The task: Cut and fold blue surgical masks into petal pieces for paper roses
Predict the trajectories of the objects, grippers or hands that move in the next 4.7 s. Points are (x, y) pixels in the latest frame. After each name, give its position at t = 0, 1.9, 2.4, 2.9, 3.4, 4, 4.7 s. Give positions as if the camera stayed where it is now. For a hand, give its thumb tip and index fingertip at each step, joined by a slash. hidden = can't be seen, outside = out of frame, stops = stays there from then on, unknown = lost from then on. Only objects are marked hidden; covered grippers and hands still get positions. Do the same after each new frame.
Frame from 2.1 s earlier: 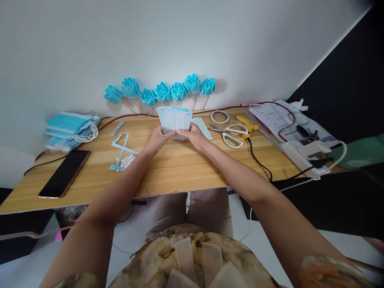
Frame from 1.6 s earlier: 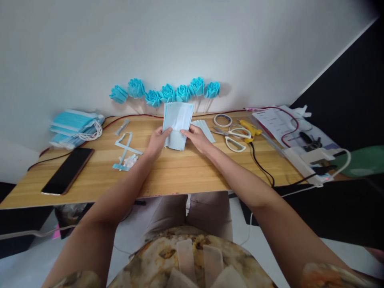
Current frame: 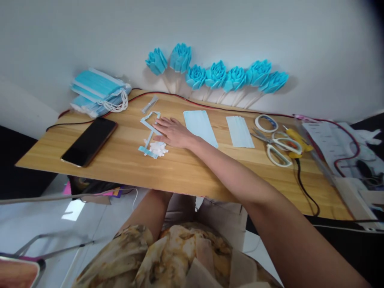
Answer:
single blue and white mask sheet: (239, 131) (216, 136) (218, 135) (221, 134) (222, 132) (223, 127) (217, 123)
thin mask edge trimmings: (150, 126) (155, 136) stops
right hand: (152, 139)/(149, 128) (227, 122)/(226, 125) (228, 123)/(227, 124) (231, 117)/(233, 106) (238, 116)/(235, 103) (245, 113)/(236, 126) (237, 116)/(225, 129)

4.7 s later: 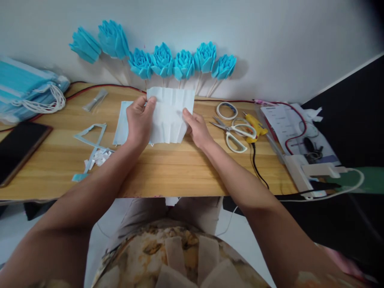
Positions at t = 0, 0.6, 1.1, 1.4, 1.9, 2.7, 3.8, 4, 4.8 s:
single blue and white mask sheet: (170, 115) (175, 113) (180, 119) (174, 123) (175, 122) (171, 114) (177, 111) (171, 117) (178, 129)
left hand: (154, 96)/(156, 105) (167, 109)/(166, 113) (174, 111)/(170, 118) (167, 106)/(163, 117) (168, 105)/(163, 119) (162, 96)/(163, 109) (167, 104)/(162, 114) (166, 102)/(164, 107) (171, 111)/(159, 127)
right hand: (183, 106)/(181, 121) (191, 103)/(197, 121) (196, 102)/(194, 115) (191, 105)/(193, 120) (194, 104)/(196, 120) (186, 107)/(187, 121) (193, 102)/(197, 120) (186, 107)/(191, 123) (194, 103)/(196, 120)

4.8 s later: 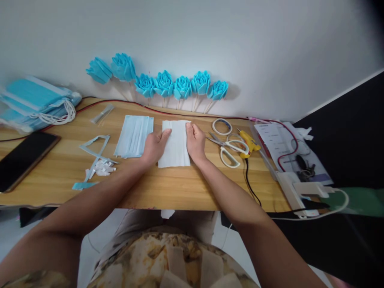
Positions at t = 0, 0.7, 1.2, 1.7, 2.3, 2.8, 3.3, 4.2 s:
single blue and white mask sheet: (175, 143) (176, 144) (170, 135) (175, 131) (172, 127) (174, 133) (172, 132) (171, 141)
left hand: (169, 126)/(157, 140) (166, 126)/(160, 138) (159, 118)/(153, 131) (171, 127)/(165, 135) (162, 124)/(163, 126) (161, 117)/(164, 127) (163, 127)/(162, 114) (167, 130)/(166, 112)
right hand: (190, 121)/(192, 135) (191, 119)/(192, 133) (189, 120)/(182, 132) (189, 119)/(190, 133) (187, 122)/(184, 128) (193, 117)/(185, 125) (183, 125)/(186, 116) (181, 129)/(172, 127)

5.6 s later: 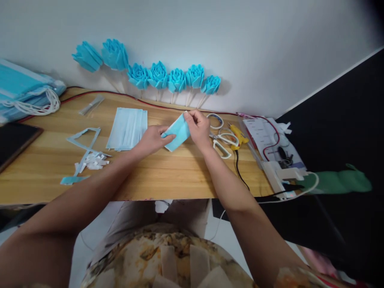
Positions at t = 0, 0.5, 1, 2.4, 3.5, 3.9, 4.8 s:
left hand: (175, 135)/(170, 139) (175, 129)/(168, 140) (179, 134)/(169, 145) (178, 142)/(169, 145) (179, 142)/(175, 144) (176, 122)/(176, 131) (180, 143)/(176, 146)
right hand: (184, 111)/(186, 122) (195, 107)/(196, 121) (195, 107)/(196, 121) (193, 110)/(194, 122) (195, 109)/(196, 122) (183, 114)/(183, 124) (191, 110)/(191, 122)

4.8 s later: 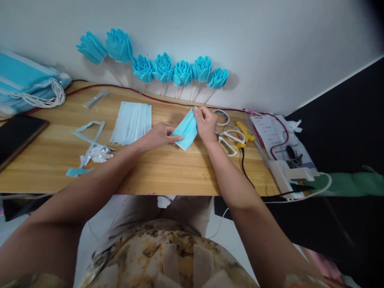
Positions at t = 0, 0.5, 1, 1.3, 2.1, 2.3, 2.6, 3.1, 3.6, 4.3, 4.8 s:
single blue and white mask sheet: (187, 130) (174, 140) (165, 112) (158, 111) (167, 120) (166, 119) (169, 113) (177, 114) (179, 119) (163, 122) (157, 119)
left hand: (184, 138)/(179, 141) (183, 127)/(178, 131) (162, 101)/(166, 111) (154, 95)/(156, 108) (167, 108)/(166, 115) (165, 106)/(163, 115) (169, 105)/(167, 115) (166, 103)/(165, 103) (179, 120)/(171, 124) (163, 103)/(158, 108) (155, 97)/(151, 102)
right hand: (196, 104)/(196, 117) (177, 115)/(175, 120) (168, 125)/(172, 130) (162, 133)/(174, 138) (170, 119)/(178, 129) (179, 110)/(181, 118) (176, 113)/(170, 115) (179, 109)/(180, 114) (187, 104)/(185, 115) (167, 122)/(172, 129) (165, 127)/(170, 133)

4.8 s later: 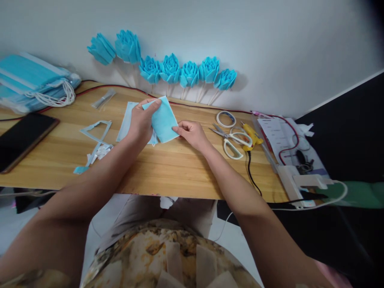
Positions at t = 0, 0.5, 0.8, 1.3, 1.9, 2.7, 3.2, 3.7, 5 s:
single blue and white mask sheet: (163, 120) (163, 122) (169, 131) (183, 116) (190, 121) (190, 121) (181, 127) (191, 121) (183, 125)
left hand: (162, 98)/(157, 103) (166, 101)/(159, 106) (178, 114)/(171, 116) (186, 128)/(179, 129) (189, 139)/(176, 141) (190, 129)/(180, 136) (175, 108)/(169, 119) (189, 130)/(179, 134) (177, 110)/(171, 118)
right hand: (171, 128)/(176, 134) (168, 133)/(178, 137) (174, 123)/(180, 132) (191, 109)/(189, 118) (199, 106)/(202, 122) (196, 107)/(198, 121) (188, 111)/(192, 124) (199, 105)/(199, 119) (193, 111)/(193, 123)

